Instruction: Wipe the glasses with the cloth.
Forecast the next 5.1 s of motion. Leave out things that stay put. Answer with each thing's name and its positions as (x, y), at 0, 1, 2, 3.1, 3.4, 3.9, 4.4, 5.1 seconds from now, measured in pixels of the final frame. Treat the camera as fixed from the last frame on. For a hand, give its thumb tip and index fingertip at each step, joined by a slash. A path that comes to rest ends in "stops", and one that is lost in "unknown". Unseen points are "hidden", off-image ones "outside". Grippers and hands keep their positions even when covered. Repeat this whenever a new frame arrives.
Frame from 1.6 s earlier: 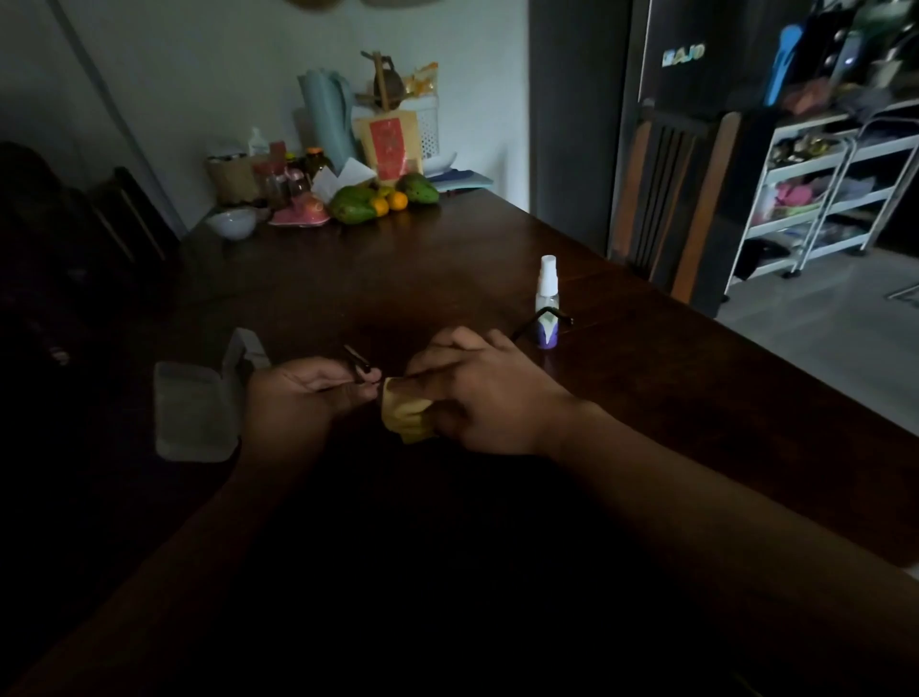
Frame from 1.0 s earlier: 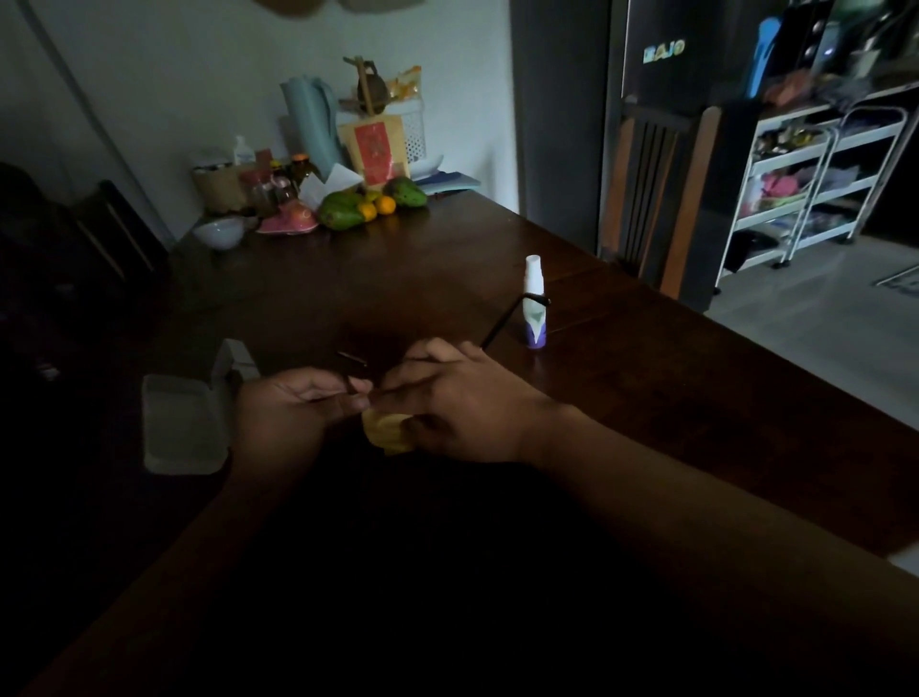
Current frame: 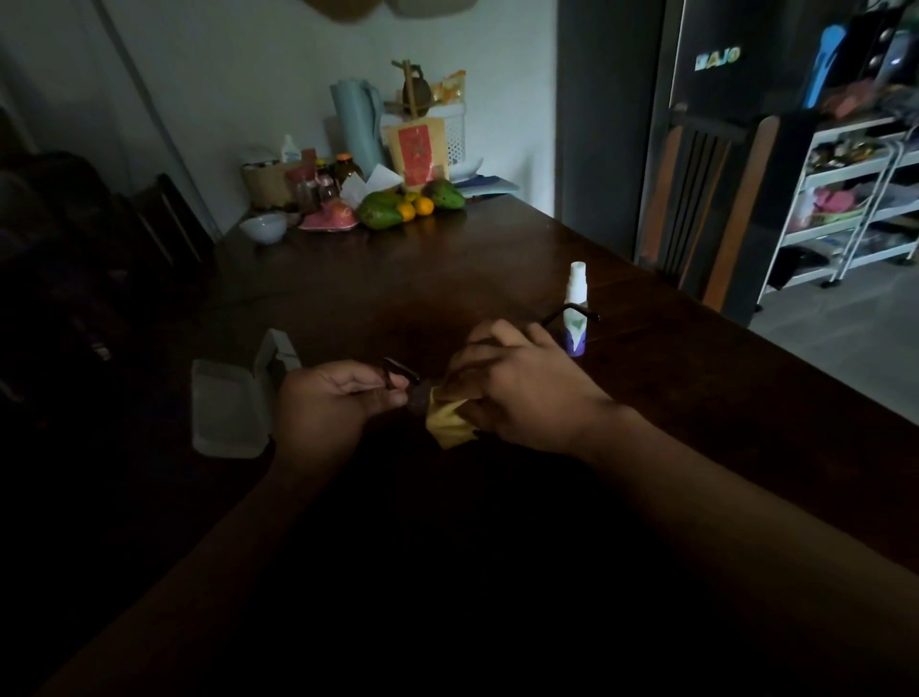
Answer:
dark-framed eyeglasses: (424, 391) (445, 375) (443, 372) (444, 373) (444, 373) (445, 373) (443, 373) (428, 382)
yellow cleaning cloth: (449, 420) (489, 397) (479, 396) (484, 388) (481, 387) (477, 395) (480, 398) (452, 402)
right hand: (465, 409)/(439, 388) (501, 388)/(466, 370) (487, 395)/(466, 357) (492, 391)/(465, 351) (489, 388)/(463, 346) (486, 394)/(456, 354) (487, 395)/(460, 360) (471, 390)/(440, 375)

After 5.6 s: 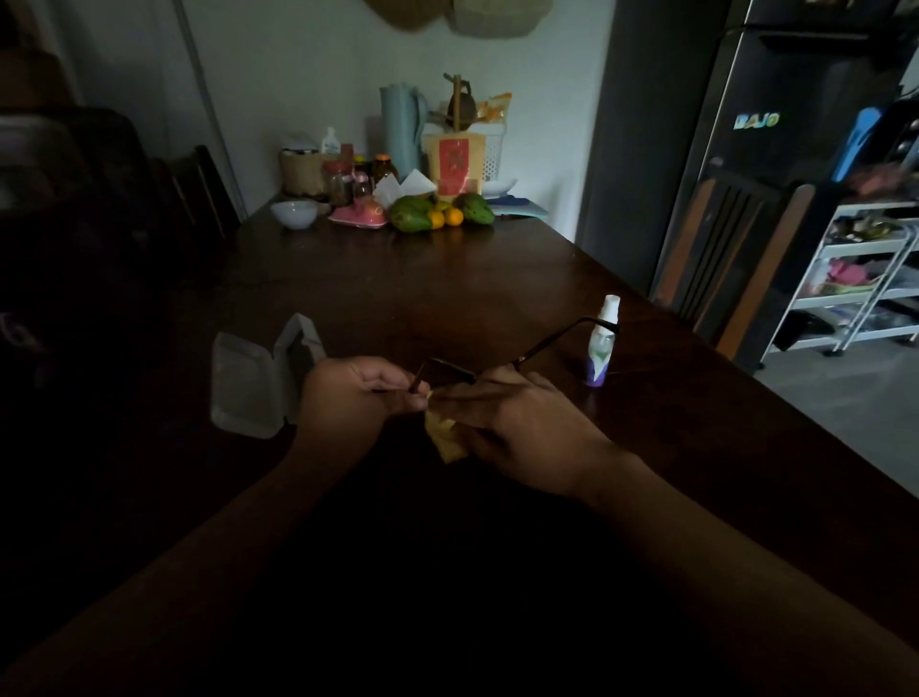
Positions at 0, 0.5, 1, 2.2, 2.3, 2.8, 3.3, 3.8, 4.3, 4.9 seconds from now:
dark-framed eyeglasses: (462, 377) (446, 374) (430, 365) (427, 353) (434, 349) (473, 315) (489, 293) (484, 302) (483, 298) (479, 291)
yellow cleaning cloth: (447, 435) (477, 423) (523, 365) (576, 323) (582, 319) (547, 337) (507, 314) (504, 338) (507, 338) (496, 341)
left hand: (423, 404)/(415, 393) (404, 390)/(404, 378) (380, 395)/(409, 388) (425, 347)/(441, 342) (426, 344)/(443, 333) (469, 319)/(476, 293) (487, 306)/(498, 290) (490, 314)/(496, 290) (489, 308)/(494, 284) (481, 306)/(482, 283)
right hand: (460, 435)/(424, 399) (496, 411)/(460, 394) (537, 339)/(519, 314) (602, 287)/(591, 264) (608, 286)/(597, 261) (568, 305)/(560, 288) (518, 331)/(507, 282) (526, 333)/(505, 293) (531, 331)/(511, 291) (520, 337)/(498, 299)

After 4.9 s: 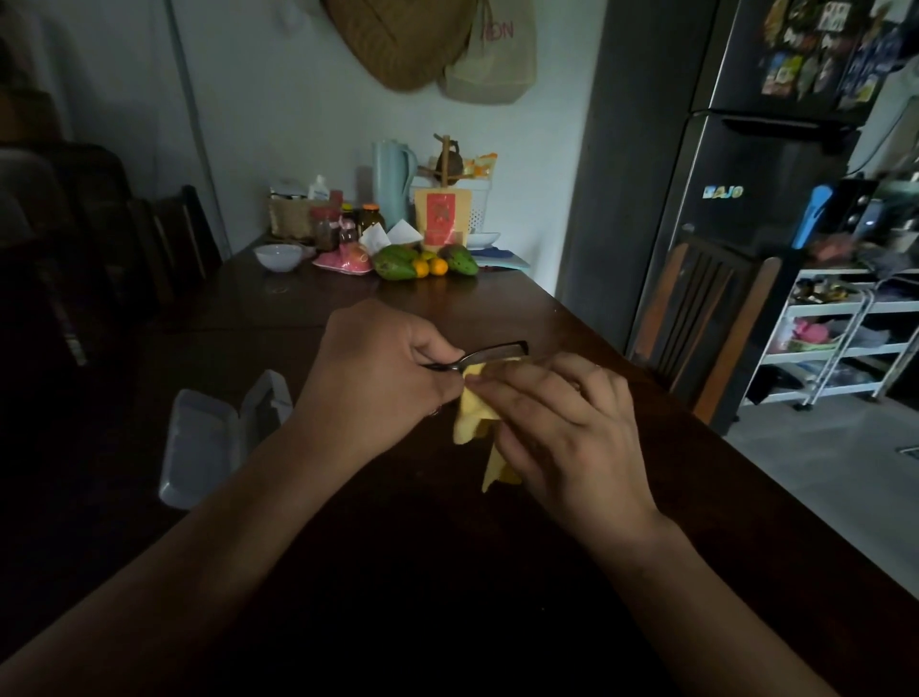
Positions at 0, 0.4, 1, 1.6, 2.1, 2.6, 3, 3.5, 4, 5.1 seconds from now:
dark-framed eyeglasses: (459, 364) (454, 360) (445, 362) (450, 363) (454, 364) (464, 363) (467, 362) (479, 370) (478, 368) (460, 385)
yellow cleaning cloth: (477, 417) (480, 415) (476, 411) (484, 409) (483, 423) (513, 424) (527, 399) (526, 400) (523, 403) (475, 415)
left hand: (462, 379)/(463, 356) (458, 374)/(459, 357) (445, 375)/(446, 357) (451, 372)/(456, 358) (455, 373)/(460, 358) (468, 374)/(468, 355) (475, 373)/(473, 354) (487, 376)/(484, 369) (494, 372)/(485, 375) (473, 395)/(479, 366)
right hand: (501, 413)/(480, 373) (505, 413)/(483, 374) (504, 410)/(483, 369) (514, 406)/(493, 365) (515, 411)/(489, 377) (540, 402)/(518, 383) (558, 386)/(540, 347) (554, 389)/(531, 348) (555, 390)/(533, 349) (497, 411)/(483, 371)

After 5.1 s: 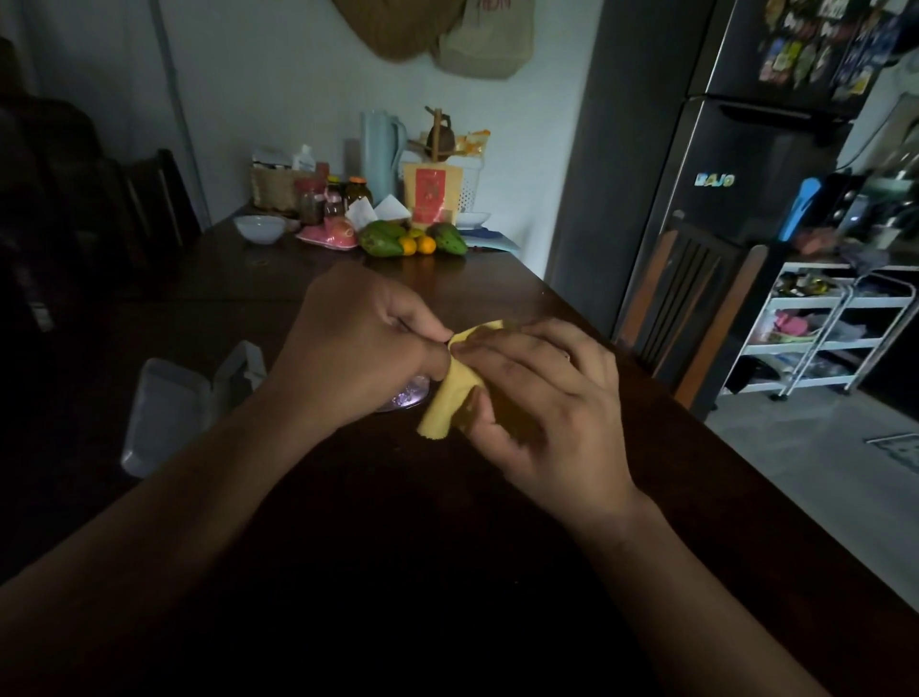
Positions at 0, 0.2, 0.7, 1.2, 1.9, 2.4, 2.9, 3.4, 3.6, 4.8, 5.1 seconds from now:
yellow cleaning cloth: (454, 388) (472, 391) (462, 393) (465, 393) (463, 440) (451, 452) (422, 460) (435, 471) (424, 466) (392, 463) (400, 460)
left hand: (453, 368)/(460, 337) (460, 370)/(469, 341) (461, 371)/(467, 335) (448, 354)/(460, 333) (448, 361)/(446, 355) (435, 346)/(437, 348) (431, 340)/(427, 343) (430, 341)/(431, 342) (428, 342)/(428, 342) (442, 348)/(441, 345) (438, 342)/(436, 340)
right hand: (477, 385)/(463, 342) (494, 381)/(474, 345) (490, 381)/(473, 344) (479, 379)/(469, 343) (461, 386)/(449, 358) (461, 399)/(431, 373) (431, 421)/(406, 396) (440, 415)/(412, 389) (439, 418)/(409, 396) (418, 434)/(381, 406) (427, 426)/(388, 404)

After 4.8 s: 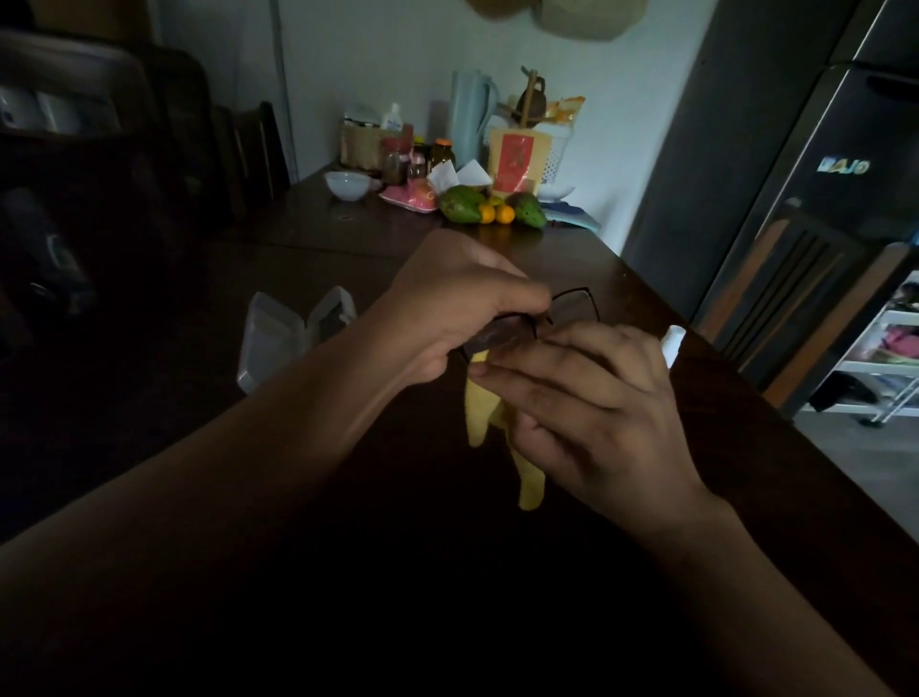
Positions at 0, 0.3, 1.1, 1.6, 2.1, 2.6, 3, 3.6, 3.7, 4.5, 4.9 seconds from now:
dark-framed eyeglasses: (537, 319) (539, 313) (538, 309) (537, 306) (534, 305) (538, 306) (530, 301) (530, 300) (530, 299) (534, 302) (543, 299)
yellow cleaning cloth: (487, 414) (494, 413) (526, 423) (485, 389) (492, 404) (505, 388) (511, 388) (491, 398) (498, 404) (467, 391) (475, 382)
left hand: (544, 309)/(542, 306) (539, 303)/(536, 302) (539, 301)/(551, 282) (538, 299)/(547, 296) (535, 295)/(537, 292) (539, 300)/(545, 289) (533, 289)/(538, 282) (534, 285)/(540, 282) (535, 284)/(541, 281) (538, 288)/(539, 286) (537, 299)/(541, 290)
right hand: (514, 391)/(482, 357) (524, 384)/(490, 357) (545, 369)/(514, 343) (526, 375)/(496, 333) (526, 382)/(492, 344) (544, 374)/(509, 319) (549, 367)/(514, 320) (522, 379)/(490, 348) (525, 376)/(497, 343) (504, 376)/(484, 329) (516, 378)/(496, 311)

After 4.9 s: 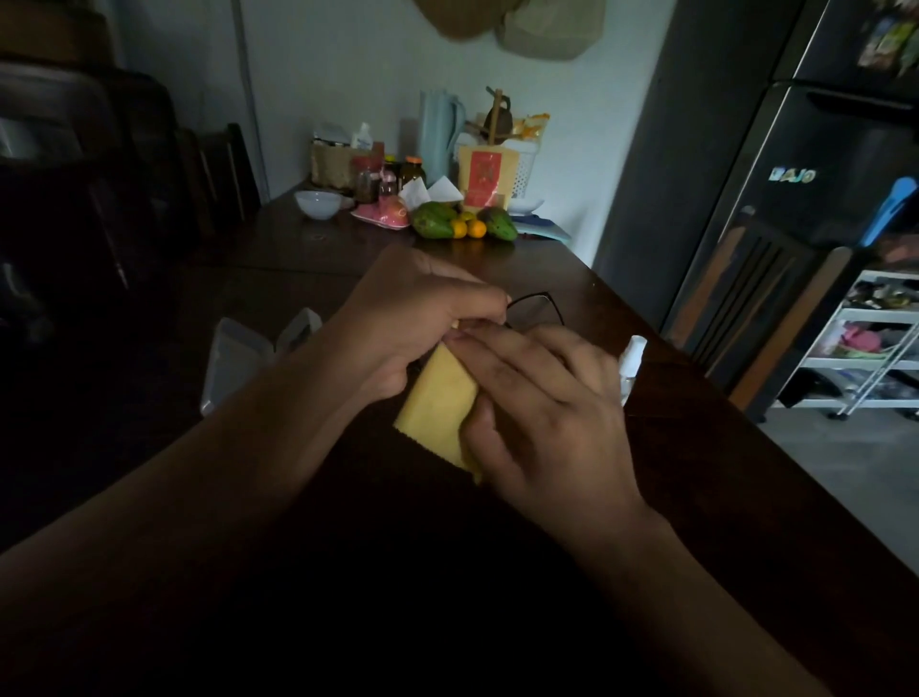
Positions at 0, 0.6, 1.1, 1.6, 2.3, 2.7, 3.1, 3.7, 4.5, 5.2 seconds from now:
dark-framed eyeglasses: (505, 316) (496, 321) (501, 325) (490, 320) (495, 321) (490, 320) (492, 323) (492, 347) (479, 369) (451, 399)
yellow cleaning cloth: (439, 402) (424, 430) (425, 438) (455, 422) (467, 420) (448, 423) (427, 425) (450, 412) (437, 437) (524, 428)
left hand: (499, 316)/(503, 308) (499, 311)/(502, 306) (504, 318)/(506, 316) (498, 305)/(505, 300) (499, 307)/(505, 306) (496, 307)/(499, 310) (496, 313)/(499, 309) (491, 339)/(499, 333) (480, 360)/(487, 353) (452, 392)/(464, 380)
right hand: (480, 396)/(457, 332) (460, 399)/(440, 348) (466, 402)/(433, 362) (492, 382)/(473, 351) (506, 384)/(479, 353) (492, 391)/(469, 351) (462, 405)/(435, 360) (484, 409)/(452, 375) (462, 437)/(439, 411) (534, 398)/(510, 373)

